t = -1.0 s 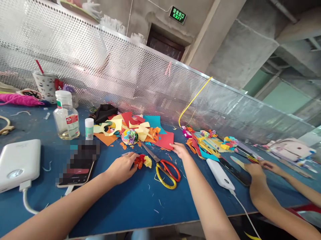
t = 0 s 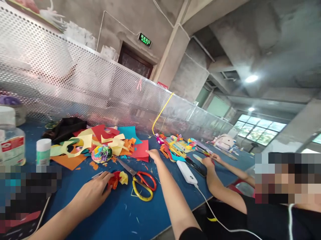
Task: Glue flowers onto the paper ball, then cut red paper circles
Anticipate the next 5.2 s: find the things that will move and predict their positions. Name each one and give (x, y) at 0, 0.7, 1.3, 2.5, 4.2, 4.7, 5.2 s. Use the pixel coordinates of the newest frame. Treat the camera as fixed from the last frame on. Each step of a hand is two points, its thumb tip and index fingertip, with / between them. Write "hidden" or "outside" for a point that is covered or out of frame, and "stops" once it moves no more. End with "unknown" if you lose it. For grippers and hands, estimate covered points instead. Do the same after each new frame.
large red paper sheet: (140, 150) (148, 147) (150, 146) (165, 133) (190, 222) outside outside
left hand: (110, 183)/(115, 178) (110, 186)/(115, 177) (112, 189)/(116, 175) (113, 187)/(115, 175) (120, 216)/(121, 212) (87, 229)/(83, 208) (88, 229)/(85, 200)
right hand: (147, 150)/(148, 149) (158, 148)/(158, 148) (161, 146)/(161, 145) (185, 133)/(184, 134) unknown

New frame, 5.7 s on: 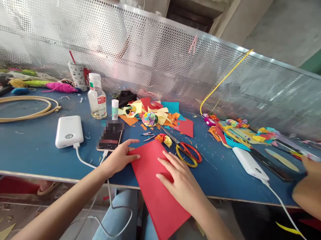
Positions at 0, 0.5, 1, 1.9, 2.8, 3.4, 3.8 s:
large red paper sheet: (160, 185) (158, 189) (156, 189) (156, 180) (156, 173) (161, 174) (158, 175)
left hand: (143, 155)/(141, 142) (144, 157)/(142, 142) (143, 155)/(141, 143) (150, 205)/(157, 197) (157, 197)/(160, 191) (157, 166)/(154, 160) (156, 167)/(154, 149)
right hand: (161, 172)/(159, 158) (163, 174)/(162, 160) (158, 175)/(159, 158) (155, 173)/(152, 156) (155, 170)/(151, 153) (157, 163)/(152, 151) (159, 162)/(154, 150)

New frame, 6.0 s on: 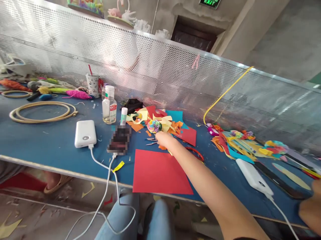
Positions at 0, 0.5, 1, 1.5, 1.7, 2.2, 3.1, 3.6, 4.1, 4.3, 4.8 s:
large red paper sheet: (160, 172) (160, 172) (160, 172) (161, 177) (173, 174) (164, 171) (162, 184) stops
blue and silver drawing compass: (152, 141) (152, 131) (206, 161) (213, 166) stops
right hand: (153, 141)/(154, 138) (159, 133)/(157, 131) (217, 166)/(214, 167) (208, 181)/(213, 172) (199, 180)/(198, 169) (177, 169)/(175, 166) (184, 179)/(175, 180) (184, 181)/(175, 182) stops

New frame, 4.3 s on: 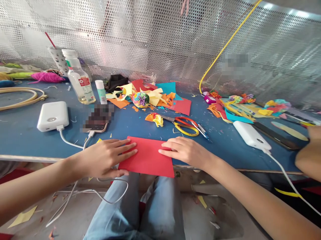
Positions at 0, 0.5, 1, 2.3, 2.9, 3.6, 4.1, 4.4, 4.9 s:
large red paper sheet: (147, 156) (147, 155) (147, 158) (142, 152) (136, 148) (133, 143) stops
blue and silver drawing compass: (202, 131) (202, 131) (202, 131) (202, 131) (218, 118) (123, 120) (121, 120) stops
left hand: (126, 172)/(138, 151) (128, 159)/(137, 145) (130, 156)/(134, 141) (127, 171)/(139, 140) (109, 148)/(124, 147) (152, 172)/(154, 152) stops
right hand: (172, 150)/(161, 152) (172, 150)/(162, 152) (144, 144)/(137, 142) (208, 135)/(209, 132) (230, 127)/(226, 124) (137, 112)/(133, 111) (132, 111)/(129, 110) (130, 109)/(127, 110) (128, 110)/(125, 110)

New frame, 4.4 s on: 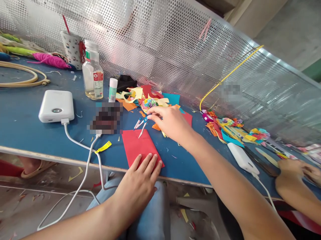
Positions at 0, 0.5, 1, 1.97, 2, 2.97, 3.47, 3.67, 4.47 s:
blue and silver drawing compass: (143, 124) (142, 124) (148, 124) (135, 132) (135, 131) (131, 131) (149, 131) (149, 130) (148, 127)
right hand: (149, 115)/(145, 115) (147, 115)/(144, 114) (156, 114)/(152, 119) (130, 114)/(137, 117) (131, 113)/(138, 116) (130, 122)/(136, 125) (156, 118)/(156, 122) unknown

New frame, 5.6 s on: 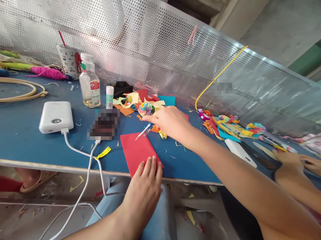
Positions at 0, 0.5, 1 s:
blue and silver drawing compass: (145, 131) (195, 123) (188, 125)
left hand: (162, 186)/(162, 165) (143, 133)/(153, 137) (134, 131)/(135, 132)
right hand: (145, 115)/(159, 124) (199, 125)/(198, 126) (190, 126)/(192, 126)

